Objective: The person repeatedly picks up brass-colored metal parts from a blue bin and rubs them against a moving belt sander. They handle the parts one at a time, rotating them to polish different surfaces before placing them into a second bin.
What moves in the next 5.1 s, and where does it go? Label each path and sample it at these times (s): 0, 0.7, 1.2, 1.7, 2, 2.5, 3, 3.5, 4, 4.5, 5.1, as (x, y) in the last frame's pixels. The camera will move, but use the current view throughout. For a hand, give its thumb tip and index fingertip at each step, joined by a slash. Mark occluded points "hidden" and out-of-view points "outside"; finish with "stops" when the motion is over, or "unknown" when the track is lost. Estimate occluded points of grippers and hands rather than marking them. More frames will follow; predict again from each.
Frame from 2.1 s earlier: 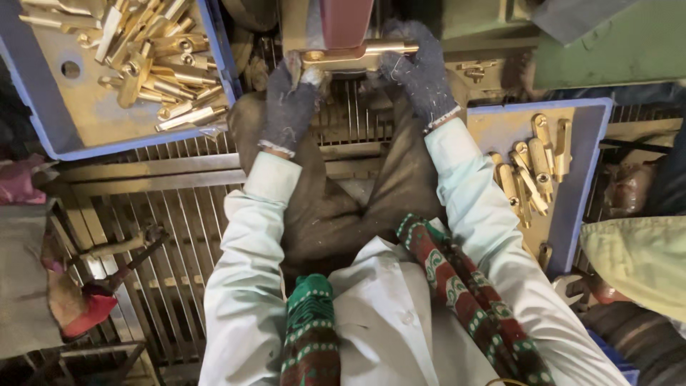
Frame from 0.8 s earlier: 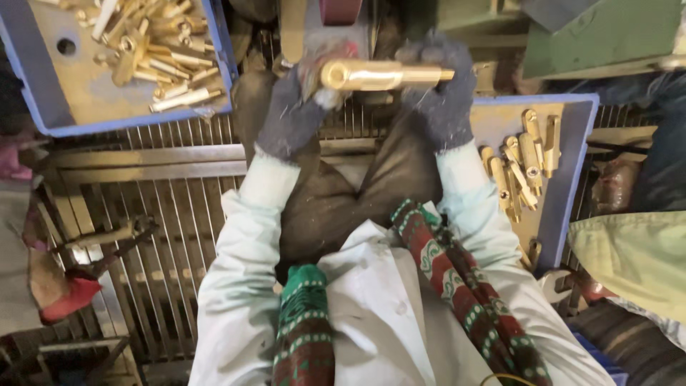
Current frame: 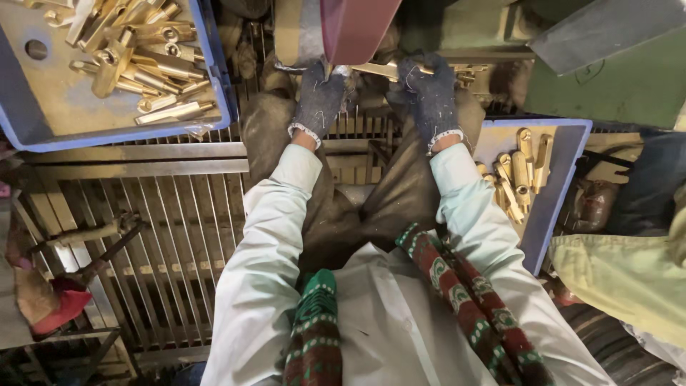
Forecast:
brass bar with eye hole: (375, 70) (376, 64) (370, 66) (381, 100) (402, 135) (389, 65) (363, 122) (350, 108) (354, 84) (366, 171) (356, 106)
worn gray and red rag pad: (327, 69) (316, 64) (307, 72) (311, 85) (338, 112) (333, 61) (338, 94) (332, 74) (330, 62) (346, 147) (342, 69)
left hand: (344, 69)/(340, 67) (335, 70)/(334, 66) (328, 75)/(327, 68) (327, 108)/(326, 77) (357, 151)/(362, 107) (350, 54)/(352, 54) (352, 112)/(356, 82) (341, 74)/(351, 74) (338, 68)/(343, 68) (368, 184)/(368, 138) (349, 73)/(356, 65)
right hand: (407, 69)/(424, 52) (403, 63)/(424, 39) (397, 62)/(420, 38) (406, 125)/(428, 99) (417, 157)/(450, 116) (416, 63)/(433, 46) (359, 164)/(367, 108) (342, 148)/(342, 123) (356, 90)/(346, 83) (363, 206)/(363, 170) (341, 146)/(348, 115)

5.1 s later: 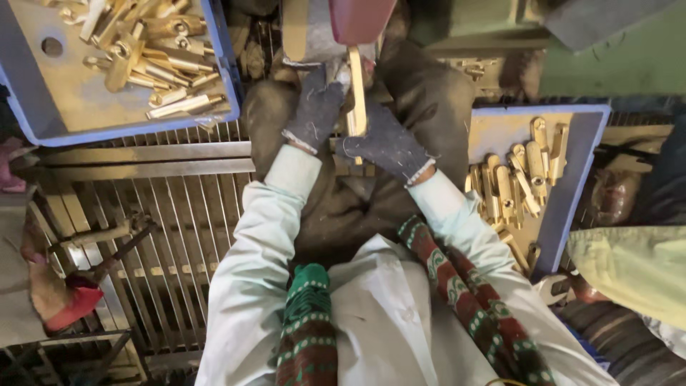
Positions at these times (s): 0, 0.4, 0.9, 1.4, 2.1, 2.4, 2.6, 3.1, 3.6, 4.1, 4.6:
brass bar with eye hole: (356, 102) (360, 93) (303, 140) (165, 97) hidden hidden hidden hidden hidden hidden hidden
brass bar with eye hole: hidden hidden hidden hidden (484, 167) (396, 169) (377, 143) (354, 54) (368, 45) (328, 82) (330, 45)
worn gray and red rag pad: (341, 66) (341, 75) (269, 109) (158, 85) (316, 121) (359, 141) (322, 128) (296, 61) (317, 50) (273, 56) (281, 12)
left hand: (348, 69)/(355, 61) (348, 70)/(354, 70) (262, 118)/(278, 104) (123, 73)/(140, 53) (299, 107)/(325, 97) (366, 163)/(366, 126) (345, 150)/(339, 110) (323, 64)/(317, 59) (340, 46)/(334, 47) (303, 81)/(290, 40) (304, 13)/(297, 7)
right hand: (342, 141)/(348, 111) (351, 107)/(346, 103) (350, 197)/(355, 159) (449, 205)/(468, 198) (491, 183)/(480, 174) (431, 187)/(412, 158) (423, 162)/(411, 129) (389, 46)/(395, 32) (399, 37)/(410, 24) (346, 116)/(358, 74) (341, 76)/(342, 79)

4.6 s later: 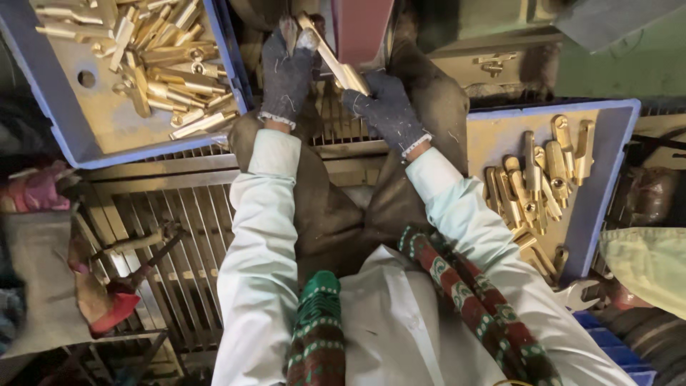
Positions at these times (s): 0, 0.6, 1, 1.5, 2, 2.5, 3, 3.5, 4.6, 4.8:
brass bar with eye hole: (337, 62) (333, 67) (363, 104) (362, 64) (358, 61) (395, 121) (408, 84) (389, 71) (377, 66) (373, 72)
worn gray and red rag pad: (289, 32) (280, 44) (300, 94) (302, 75) (312, 66) (321, 116) (346, 79) (336, 73) (316, 80) (322, 79)
left hand: (311, 32)/(304, 26) (305, 50)/(287, 43) (322, 117)/(306, 89) (323, 74)/(317, 73) (329, 70)/(330, 70) (345, 143)/(341, 97) (366, 95)/(363, 76) (352, 75)/(351, 73) (335, 78)/(337, 77) (338, 77)/(336, 70)
right hand: (348, 94)/(349, 96) (345, 108)/(351, 92) (393, 125)/(409, 84) (396, 56)/(409, 32) (391, 49)/(396, 33) (448, 102)/(451, 80) (436, 93)/(450, 63) (418, 68)/(432, 54) (405, 65)/(434, 35) (397, 63)/(416, 41)

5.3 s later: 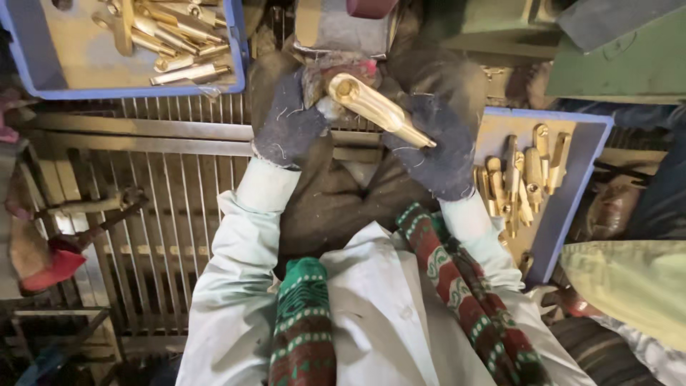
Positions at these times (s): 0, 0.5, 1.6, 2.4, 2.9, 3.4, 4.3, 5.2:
brass bar with eye hole: (377, 109) (371, 66) (376, 121) (368, 67) (370, 95) (173, 6) outside outside
worn gray and red rag pad: (330, 75) (349, 41) (360, 93) (348, 38) (353, 54) (145, 24) (373, 86) (347, 101)
left hand: (343, 93)/(335, 61) (364, 48)/(370, 31) (374, 127)/(383, 86) (356, 42)/(364, 42) (357, 63)/(363, 45) (113, 23)/(135, 9) (351, 65)/(372, 57) (343, 92)/(351, 79)
right hand: (396, 125)/(404, 98) (363, 119)/(370, 72) (362, 160)/(368, 117) (362, 87)/(355, 79) (360, 140)/(361, 110) (475, 147)/(502, 112) (498, 172)/(527, 158) (495, 163)/(498, 161)

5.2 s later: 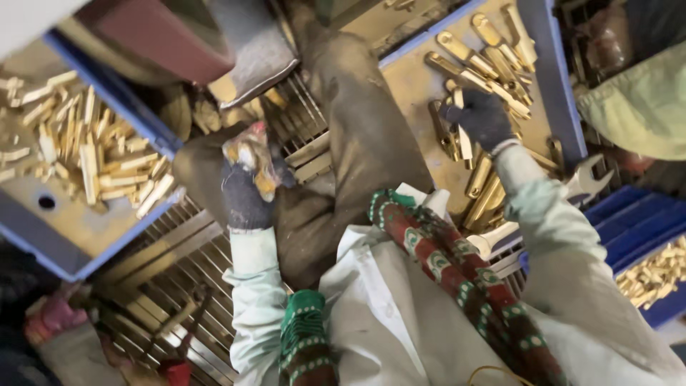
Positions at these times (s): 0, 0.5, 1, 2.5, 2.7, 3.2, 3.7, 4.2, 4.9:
brass bar with eye hole: (462, 127) (284, 159) (227, 73) (210, 77) (217, 73) (211, 73) (238, 112) (247, 67) (241, 65)
worn gray and red rag pad: (253, 152) (234, 157) (180, 109) (151, 70) (166, 64) (163, 68) (175, 130) (202, 101) (199, 96)
left hand: (241, 150)/(249, 130) (253, 183)/(238, 136) (205, 108)/(197, 87) (171, 66)/(162, 57) (178, 59)/(163, 52) (176, 63)/(164, 65) (204, 144)/(182, 119) (215, 91)/(208, 94) (214, 85)/(214, 83)
right hand: (443, 108)/(447, 103) (317, 175)/(297, 129) (255, 58)/(259, 34) (234, 105)/(232, 93) (232, 95)/(235, 96) (230, 100)/(232, 91) (274, 118)/(269, 69) (260, 50)/(266, 31) (259, 44)/(263, 12)

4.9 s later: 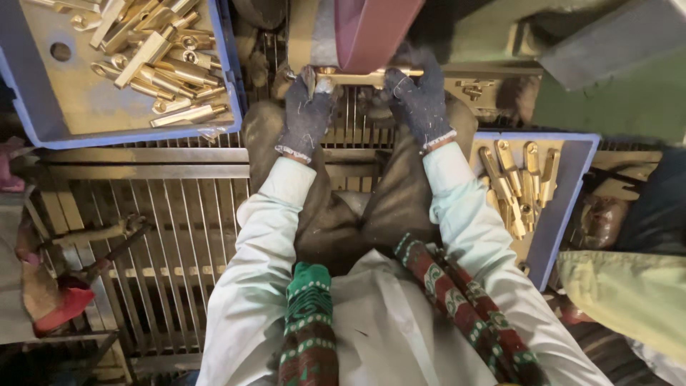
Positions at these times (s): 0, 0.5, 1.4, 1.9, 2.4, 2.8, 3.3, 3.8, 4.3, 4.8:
brass bar with eye hole: (362, 77) (403, 127) (390, 72) (381, 73) (380, 70) (373, 96) (402, 186) (391, 81) (379, 126) (364, 128)
worn gray and red rag pad: (309, 79) (350, 118) (334, 75) (323, 76) (318, 76) (308, 97) (347, 154) (329, 84) (342, 104) (344, 97)
left hand: (329, 79)/(327, 76) (365, 144)/(368, 107) (352, 81)/(352, 76) (340, 79)/(338, 79) (337, 82)/(334, 80) (334, 102)/(333, 83) (358, 195)/(360, 142) (349, 89)/(349, 85) (356, 129)/(353, 98) (361, 97)/(363, 91)
right hand: (390, 72)/(406, 49) (429, 146)/(440, 116) (419, 77)/(436, 57) (405, 71)/(424, 54) (402, 73)/(418, 52) (392, 101)/(403, 85) (413, 215)/(445, 190) (412, 88)/(429, 72) (385, 160)/(400, 118) (356, 164)/(357, 127)

